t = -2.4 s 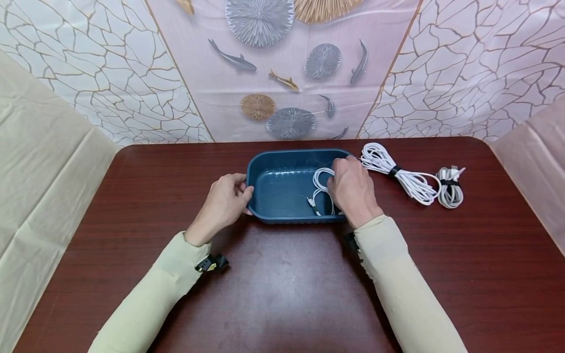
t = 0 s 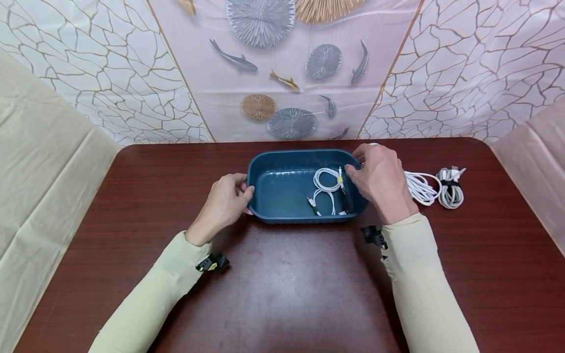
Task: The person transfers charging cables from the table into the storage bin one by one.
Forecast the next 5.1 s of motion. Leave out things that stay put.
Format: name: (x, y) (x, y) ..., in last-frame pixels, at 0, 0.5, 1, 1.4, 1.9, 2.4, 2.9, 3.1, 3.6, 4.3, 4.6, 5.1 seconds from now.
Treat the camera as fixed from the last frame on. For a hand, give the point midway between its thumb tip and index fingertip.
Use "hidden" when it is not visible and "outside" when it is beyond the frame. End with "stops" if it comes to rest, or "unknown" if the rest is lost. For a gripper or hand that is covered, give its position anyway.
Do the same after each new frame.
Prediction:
right hand: (355, 161) (361, 159) (366, 157) (370, 156) (377, 155) (387, 154) (393, 154) (395, 153) (401, 153) (409, 156) (413, 156) (418, 156)

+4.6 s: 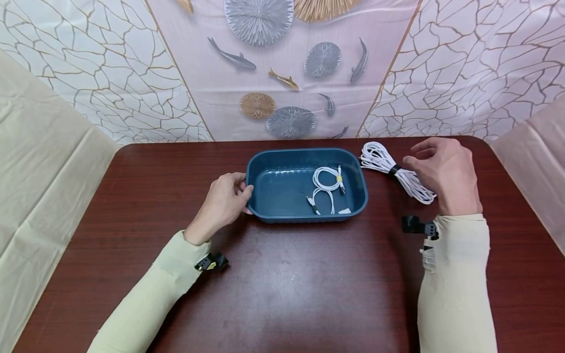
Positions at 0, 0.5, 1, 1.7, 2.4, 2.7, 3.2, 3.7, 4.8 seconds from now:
right hand: (413, 154) (418, 155) (422, 156) (427, 156) (437, 159) (440, 160) (444, 162) (451, 166) (460, 169)

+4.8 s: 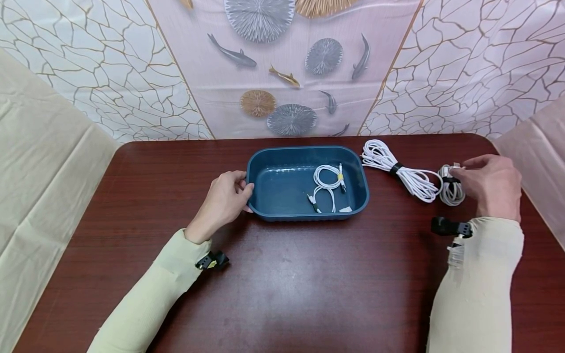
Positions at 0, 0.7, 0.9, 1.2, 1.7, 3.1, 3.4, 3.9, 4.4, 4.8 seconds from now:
right hand: (462, 167) (464, 173) (463, 174) (462, 177) stops

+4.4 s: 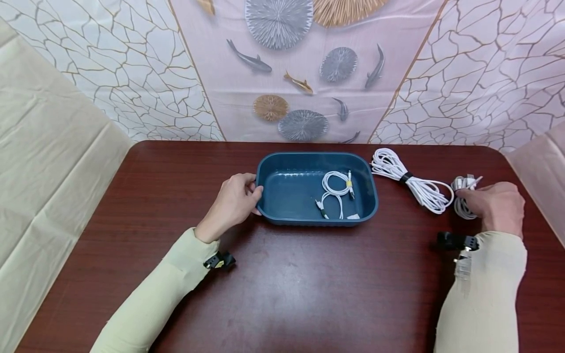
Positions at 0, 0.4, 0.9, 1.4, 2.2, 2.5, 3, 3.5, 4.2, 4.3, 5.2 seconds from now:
gray coiled cable with black strap: (465, 195) (466, 194) (467, 193) (467, 191) (467, 188) (468, 186) (468, 185) (466, 183) (460, 180) (460, 180) (455, 176)
right hand: (473, 192) (474, 192) (474, 191) (476, 188) (475, 184) (476, 183) (475, 183) (473, 181) (468, 179) (467, 179) (463, 175)

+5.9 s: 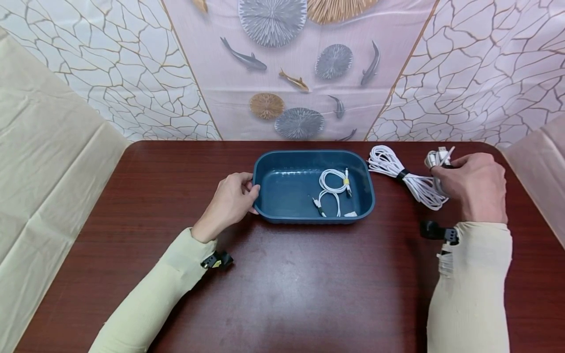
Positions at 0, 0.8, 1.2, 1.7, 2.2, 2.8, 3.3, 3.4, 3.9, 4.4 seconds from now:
gray coiled cable with black strap: (441, 170) (433, 167) (428, 165) (425, 164) (418, 162) (408, 161) (401, 159) (401, 159) (393, 158) (388, 159)
right hand: (449, 168) (438, 165) (435, 162) (430, 160) (423, 157) (413, 155) (406, 154) (406, 153) (398, 153) (393, 153)

